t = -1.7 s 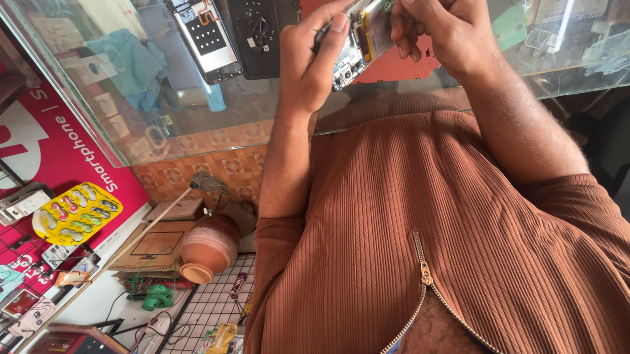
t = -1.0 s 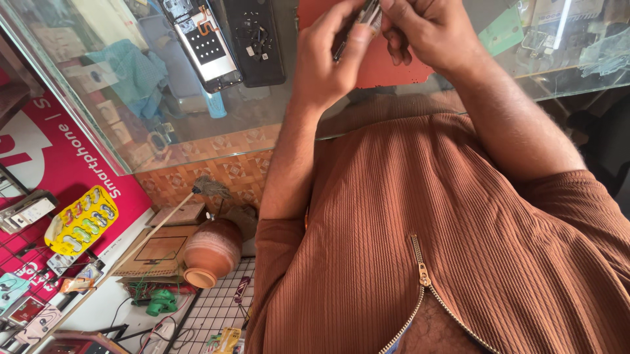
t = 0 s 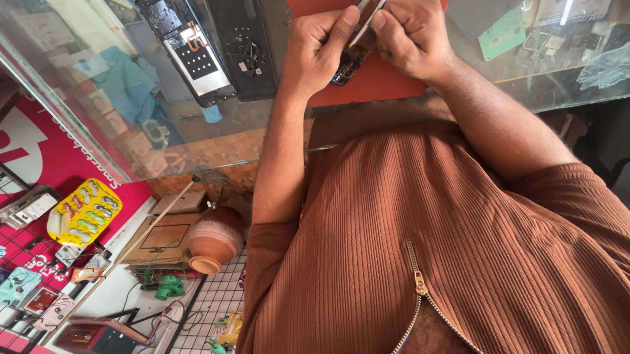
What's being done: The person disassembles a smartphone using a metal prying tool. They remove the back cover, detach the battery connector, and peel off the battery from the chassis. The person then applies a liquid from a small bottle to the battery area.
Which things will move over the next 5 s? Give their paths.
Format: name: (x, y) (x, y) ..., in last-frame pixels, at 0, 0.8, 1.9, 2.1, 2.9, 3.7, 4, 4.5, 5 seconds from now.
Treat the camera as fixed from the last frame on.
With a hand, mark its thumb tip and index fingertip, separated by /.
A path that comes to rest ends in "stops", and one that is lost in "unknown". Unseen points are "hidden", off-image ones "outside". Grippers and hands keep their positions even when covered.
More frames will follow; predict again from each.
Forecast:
opened smartphone chassis: (358, 39) (370, 17) (384, 13) (380, 12) (381, 9) stops
silver phone battery with green pull tab: (370, 18) (383, 8) (398, 11) (391, 5) stops
small stained squeeze bottle with nozzle: hidden hidden hidden (531, 9) (500, 33) outside outside outside outside
left hand: (354, 12)/(357, 34) (359, 35)/(360, 10) (387, 43)/(380, 25) (372, 33)/(365, 26) (374, 43)/(366, 33) (378, 43)/(368, 20) (375, 33)/(371, 24) (385, 34)/(368, 32) (386, 36)/(372, 33)
right hand: (378, 13)/(389, 45) (383, 34)/(387, 53) unknown

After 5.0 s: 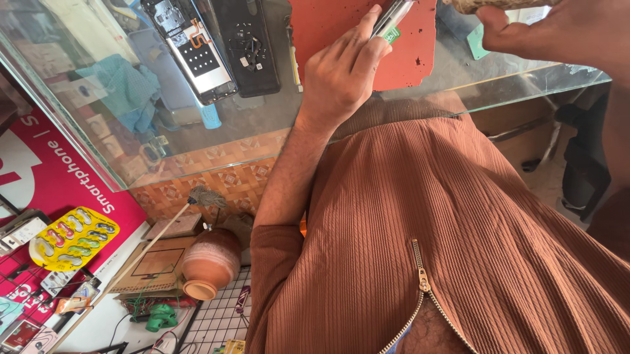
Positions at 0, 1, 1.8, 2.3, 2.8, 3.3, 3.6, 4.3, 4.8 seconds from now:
opened smartphone chassis: (388, 20) (373, 25) (367, 27) (359, 17) (356, 18) (364, 34) (365, 46) stops
silver phone battery with green pull tab: (398, 16) (385, 16) (380, 22) (376, 11) (374, 13) (381, 13) (381, 27) (383, 33) (383, 32)
small stained squeeze bottle with nozzle: (502, 2) (508, 3) (465, 41) hidden hidden hidden hidden hidden hidden
left hand: (389, 45)/(376, 41) (356, 47)/(357, 20) (361, 55)/(355, 18) (357, 29)/(352, 8) (350, 23)/(346, 8) (359, 17)/(361, 30) (360, 20)/(360, 39) (365, 23)/(360, 49) (364, 26)/(362, 48)
right hand: (484, 34)/(504, 8) (518, 9)/(518, 8) (452, 52)/(476, 20) unknown

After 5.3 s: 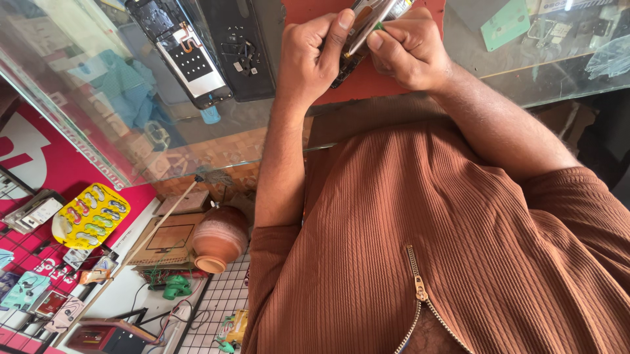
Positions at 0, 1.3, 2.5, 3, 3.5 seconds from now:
opened smartphone chassis: (357, 37) (361, 33) (369, 26) (368, 25) (322, 31)
silver phone battery with green pull tab: (377, 20) (382, 27) (392, 25) (389, 19) (389, 20)
left hand: (349, 13)/(353, 34) (344, 16)/(348, 37) (365, 65)/(346, 21) (361, 54)/(349, 18) (325, 52)/(343, 32)
right hand: (367, 31)/(389, 61) (374, 49)/(395, 73) (373, 41)/(378, 14) (382, 26)/(375, 34) (388, 31)/(395, 43)

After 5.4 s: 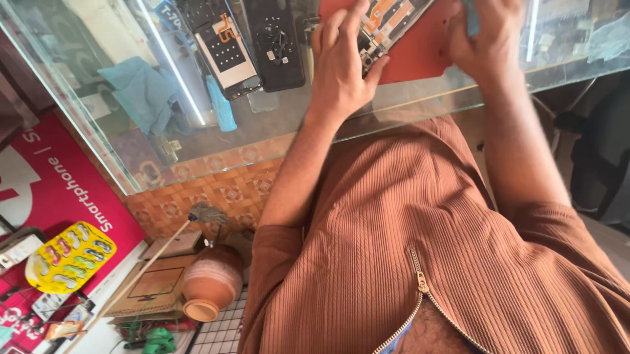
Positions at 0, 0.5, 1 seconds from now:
opened smartphone chassis: (388, 22) (416, 19) (432, 32)
left hand: (389, 60)/(362, 2) (402, 59)/(384, 1) (415, 59)/(398, 11)
right hand: (468, 15)/(464, 0) (439, 36)/outside (460, 45)/outside

